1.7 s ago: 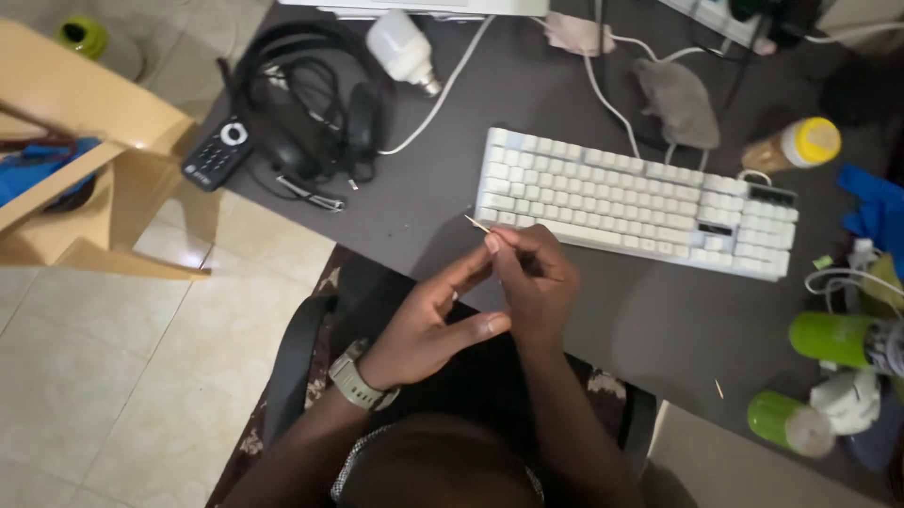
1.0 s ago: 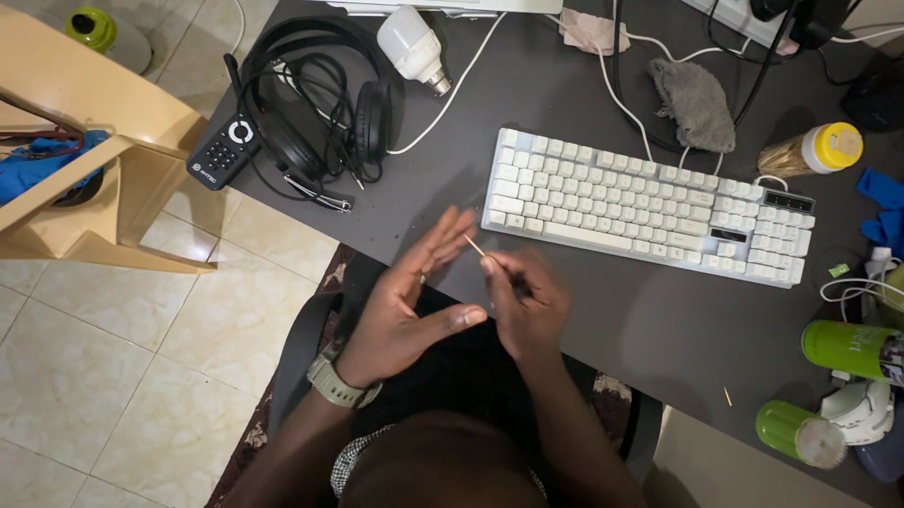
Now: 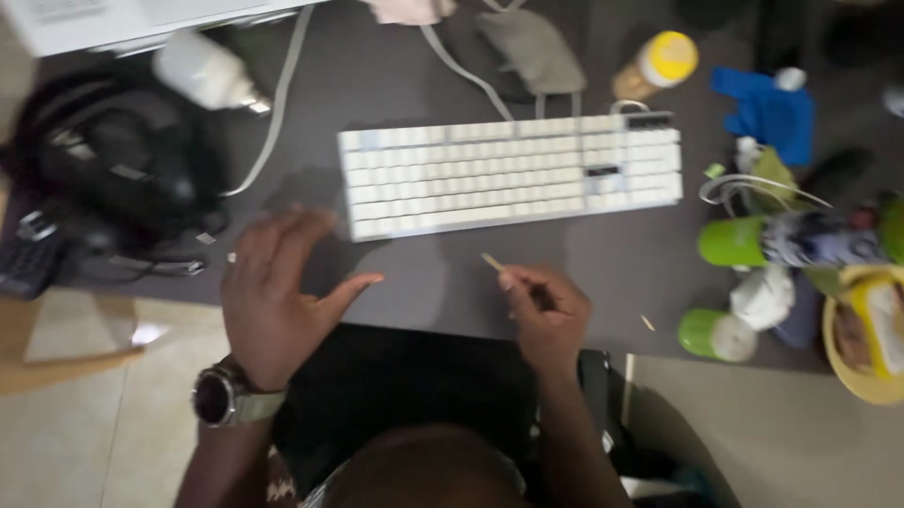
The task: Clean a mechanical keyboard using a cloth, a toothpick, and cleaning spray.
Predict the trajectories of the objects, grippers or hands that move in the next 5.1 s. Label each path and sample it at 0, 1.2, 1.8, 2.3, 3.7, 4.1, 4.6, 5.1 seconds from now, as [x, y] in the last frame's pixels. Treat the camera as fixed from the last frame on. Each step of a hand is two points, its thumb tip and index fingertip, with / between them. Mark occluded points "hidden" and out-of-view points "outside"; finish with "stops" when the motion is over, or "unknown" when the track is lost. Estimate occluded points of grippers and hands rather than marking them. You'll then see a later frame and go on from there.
wooden toothpick: [494, 264] [604, 238] [515, 268] [540, 265] [488, 305] [506, 291] [593, 237] [643, 175]
left hand: [370, 271]/[324, 231] [400, 260]/[341, 167] [424, 284]/[400, 241] [312, 251]/[341, 280] [467, 306]/[475, 286] [345, 266]/[368, 282] [364, 273]/[363, 250] [454, 287]/[446, 264]
right hand: [507, 278]/[509, 272] [606, 250]/[608, 244] [527, 285]/[530, 275] [557, 281]/[561, 274] [500, 315]/[500, 313] [517, 305]/[510, 308] [604, 251]/[606, 243] [646, 178]/[653, 170]

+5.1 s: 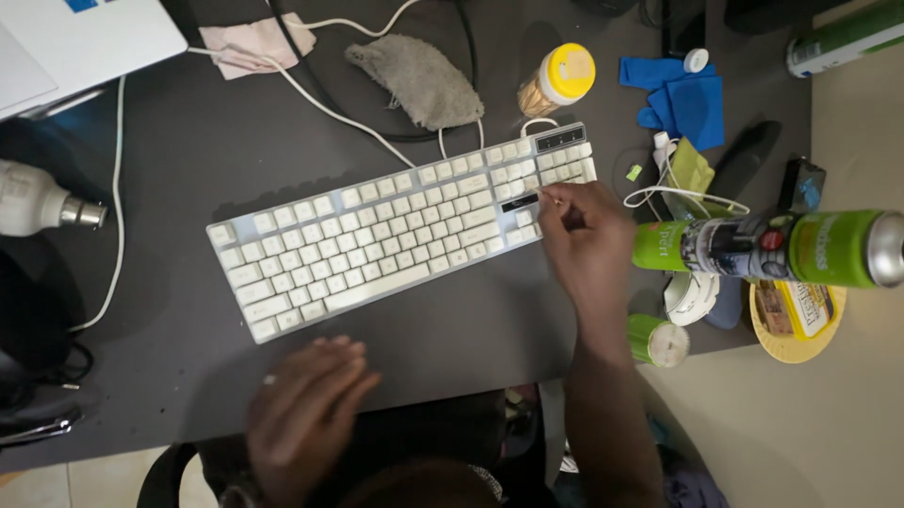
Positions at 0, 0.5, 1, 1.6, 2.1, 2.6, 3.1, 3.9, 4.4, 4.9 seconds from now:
wooden toothpick: [545, 196] [534, 180] hidden hidden hidden hidden [414, 340] [256, 344] [275, 326] [275, 326]
grey cleaning cloth: [421, 82] [421, 82] [421, 82] [421, 82] [421, 82] [421, 82] [421, 82] [421, 82] [397, 61] [289, 140]
left hand: [368, 371]/[351, 355] [471, 371]/[473, 329] [494, 365]/[489, 305] [497, 366]/[486, 291] [500, 366]/[488, 288] [497, 366]/[486, 289] [391, 355]/[404, 343] [25, 478]/[77, 451] [285, 411]/[281, 421] [296, 372]/[273, 348]
right hand: [549, 199]/[555, 189] [536, 178]/[535, 163] [532, 199]/[530, 177] [529, 200]/[524, 180] [531, 204]/[525, 187] [556, 220]/[554, 204] [438, 344]/[435, 330] [241, 395]/[247, 371] [424, 83]/[446, 44] [322, 162]/[295, 137]

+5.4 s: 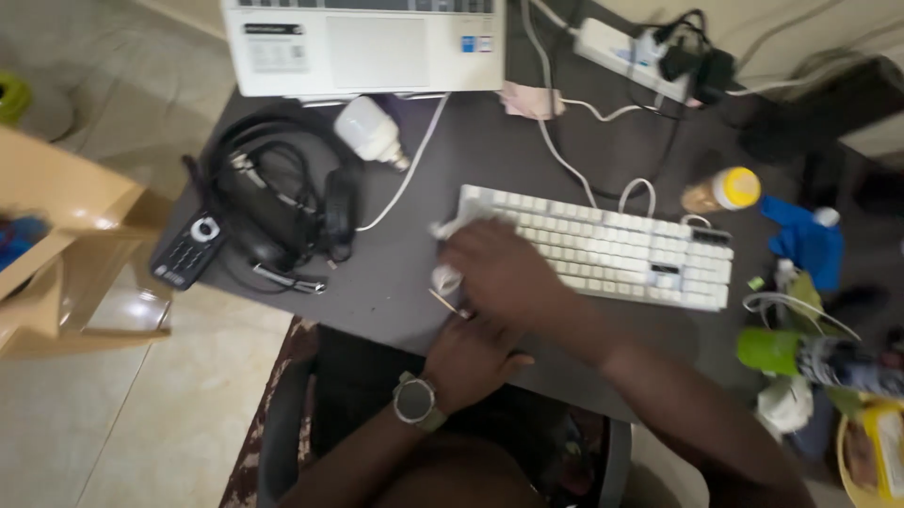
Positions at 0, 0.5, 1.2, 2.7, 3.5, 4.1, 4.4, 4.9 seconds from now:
wooden toothpick: [445, 302] [445, 302] [445, 302] [445, 302] [436, 319] [612, 339] [724, 319] hidden
grey cleaning cloth: [452, 254] [699, 298] [705, 250] [525, 364] [441, 370] [564, 363] [715, 283] [692, 254]
left hand: [528, 364]/[524, 320] [537, 367]/[535, 312] [585, 317]/[597, 258] [535, 396]/[520, 348] [432, 370]/[431, 363] [553, 362]/[552, 354] [698, 259]/[701, 235] [669, 276]/[699, 212]
right hand: [467, 287]/[446, 262] [715, 299]/[719, 277] [698, 263]/[715, 242] [540, 345]/[538, 324] [462, 336]/[469, 326] [624, 361]/[633, 347] [734, 329]/[746, 310] [682, 278]/[686, 264]

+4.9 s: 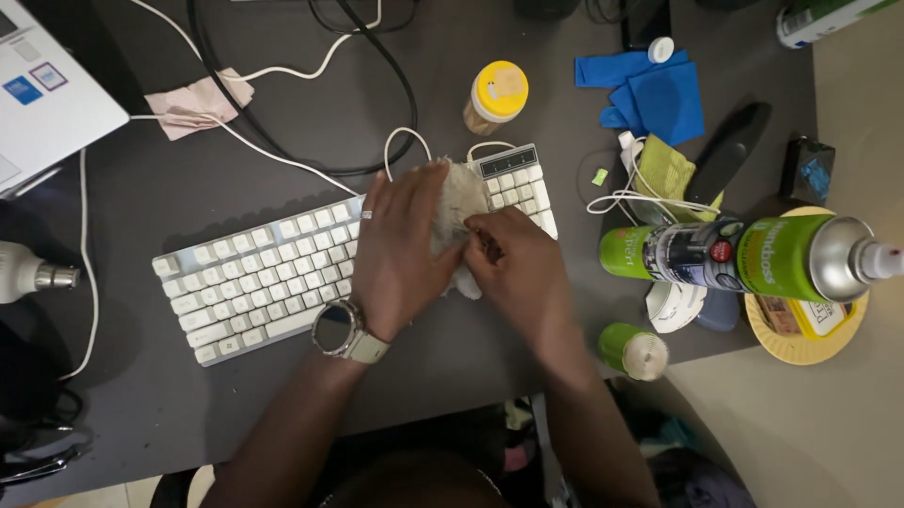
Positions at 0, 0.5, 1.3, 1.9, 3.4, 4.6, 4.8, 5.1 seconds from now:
grey cleaning cloth: [460, 214] [463, 203] [463, 207] [452, 193] [470, 258] [546, 372] [537, 343] [514, 251]
left hand: [459, 243]/[440, 162] [467, 264]/[438, 159] [465, 287]/[441, 161] [465, 290]/[440, 164] [447, 270]/[430, 241] [526, 417]/[523, 380] [552, 392]/[558, 353] [496, 312]/[490, 285]
right hand: [471, 241]/[471, 220] [466, 248]/[467, 235] [466, 242]/[472, 232] [457, 221]/[461, 216] [528, 359]/[528, 349] [540, 372]/[536, 362] [561, 349]/[558, 339] [519, 271]/[524, 264]

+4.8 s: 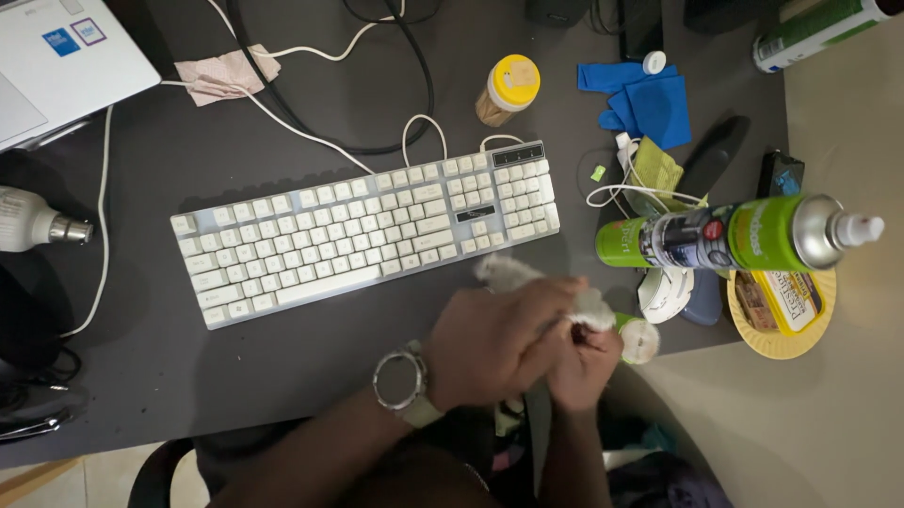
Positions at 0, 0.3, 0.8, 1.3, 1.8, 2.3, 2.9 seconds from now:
grey cleaning cloth: [544, 289] [518, 219] [489, 213] [498, 206] [492, 201] [495, 222] [480, 204]
left hand: [558, 334]/[564, 297] [503, 269]/[498, 243] [467, 278]/[477, 251] [476, 290]/[481, 270] stops
right hand: [557, 319]/[554, 310] [519, 243]/[525, 235] [493, 223]/[499, 214] [500, 224]/[509, 220] [499, 219]/[510, 220] [506, 240]/[511, 240] [484, 211]/[488, 207]

